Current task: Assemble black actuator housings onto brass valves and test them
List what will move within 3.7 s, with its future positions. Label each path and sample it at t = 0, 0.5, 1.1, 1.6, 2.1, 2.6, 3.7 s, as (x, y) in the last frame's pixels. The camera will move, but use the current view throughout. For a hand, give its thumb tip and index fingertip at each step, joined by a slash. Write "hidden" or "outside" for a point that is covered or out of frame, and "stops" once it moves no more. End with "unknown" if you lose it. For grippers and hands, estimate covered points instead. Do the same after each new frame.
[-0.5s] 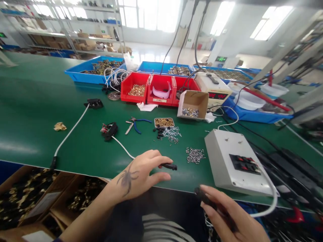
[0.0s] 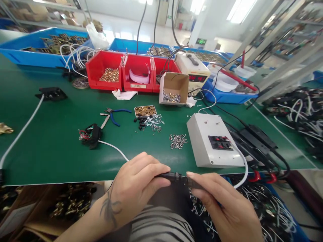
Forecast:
black actuator housing with white cable: (91, 136) (98, 136) (91, 134) (98, 133) (154, 158) (155, 161) (159, 167)
white test lead with black connector: (245, 176) (247, 177) (220, 185) stops
left hand: (170, 177)/(169, 172) (174, 183)/(172, 178) (140, 159)/(137, 147) (103, 134)/(92, 128) (155, 174)/(148, 144) (159, 182)/(152, 148) (162, 187)/(154, 154)
right hand: (197, 186)/(186, 177) (199, 185)/(185, 178) (207, 151)/(199, 149) (209, 114)/(205, 120) (212, 113)/(206, 121) stops

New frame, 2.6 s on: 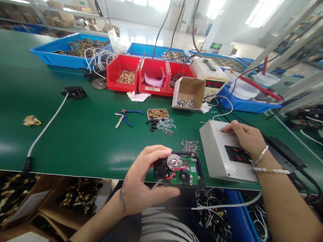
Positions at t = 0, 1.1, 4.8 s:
black actuator housing with white cable: (178, 169) (182, 177) (165, 152)
left hand: (177, 191)/(171, 154) (178, 196)/(174, 162) (168, 201)/(180, 209)
right hand: (228, 122)/(223, 130) (229, 121)/(223, 130) (190, 188)/(161, 184)

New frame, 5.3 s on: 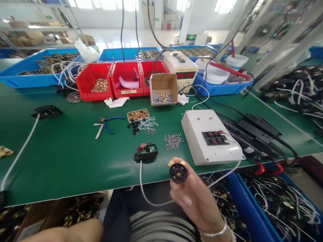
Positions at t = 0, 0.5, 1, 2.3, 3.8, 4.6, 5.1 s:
black actuator housing with white cable: (146, 153) (146, 153) (146, 153) (146, 153) (155, 149) (147, 153) (157, 152)
brass valve with black collar: (178, 171) (177, 179) (174, 182) (167, 185) (164, 188) (155, 180) (160, 171)
right hand: (188, 173)/(177, 160) (191, 170)/(174, 166) (184, 176)/(172, 170) (170, 182)/(165, 175) (167, 201)/(164, 175) (160, 180)/(153, 163) (163, 171)/(161, 156)

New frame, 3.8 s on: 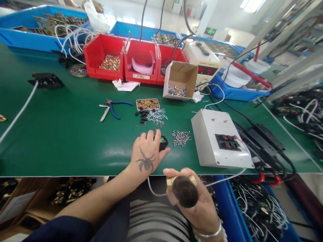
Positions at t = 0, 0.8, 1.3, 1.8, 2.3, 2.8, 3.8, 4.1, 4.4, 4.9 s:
black actuator housing with white cable: (163, 143) (167, 148) (173, 147) (176, 152) (175, 156) (153, 143) (151, 142) (153, 145) stops
brass valve with black collar: (184, 188) (172, 177) (175, 168) (181, 181) (182, 181) (159, 156) (155, 156) (157, 160) stops
small metal retaining clip: hidden hidden hidden hidden hidden (166, 116) (165, 120) (161, 140) (154, 143) (150, 148)
left hand: (166, 147)/(158, 131) (165, 154)/(167, 126) (181, 182)/(167, 131) (175, 183)/(168, 143) (176, 183)/(169, 148) (156, 160)/(149, 137) (155, 160)/(146, 135) (157, 164)/(148, 137) stops
right hand: (189, 202)/(182, 174) (180, 178)/(169, 158) (179, 169)/(175, 152) (213, 160)/(189, 141) (200, 141)/(181, 140) (169, 116)/(167, 113) (164, 115)/(168, 117) (164, 139)/(163, 138) (162, 141)/(157, 141) (158, 143)/(154, 148)

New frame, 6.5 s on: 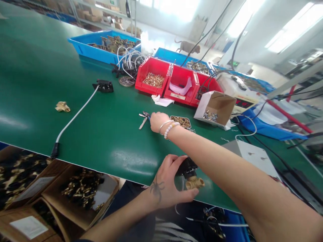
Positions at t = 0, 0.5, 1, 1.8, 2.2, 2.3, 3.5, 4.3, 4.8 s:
black actuator housing with white cable: (187, 166) (188, 165) (191, 166) (192, 167) (193, 167) (191, 167) (193, 168) (196, 167) (195, 168)
brass valve with black collar: (194, 183) (194, 182) (195, 183) (197, 186) (197, 185) (197, 186) (198, 185) stops
blue-handled pliers: (148, 116) (189, 127) outside (306, 176) (296, 180) (214, 182) (215, 180) (265, 191) (215, 183)
left hand: (196, 192)/(188, 158) (193, 188)/(188, 157) (193, 187)/(190, 158) (194, 189)/(192, 160) (194, 189)/(193, 160) (194, 190)/(192, 160) (194, 188)/(193, 159) (198, 188)/(193, 177) (198, 188)/(193, 177)

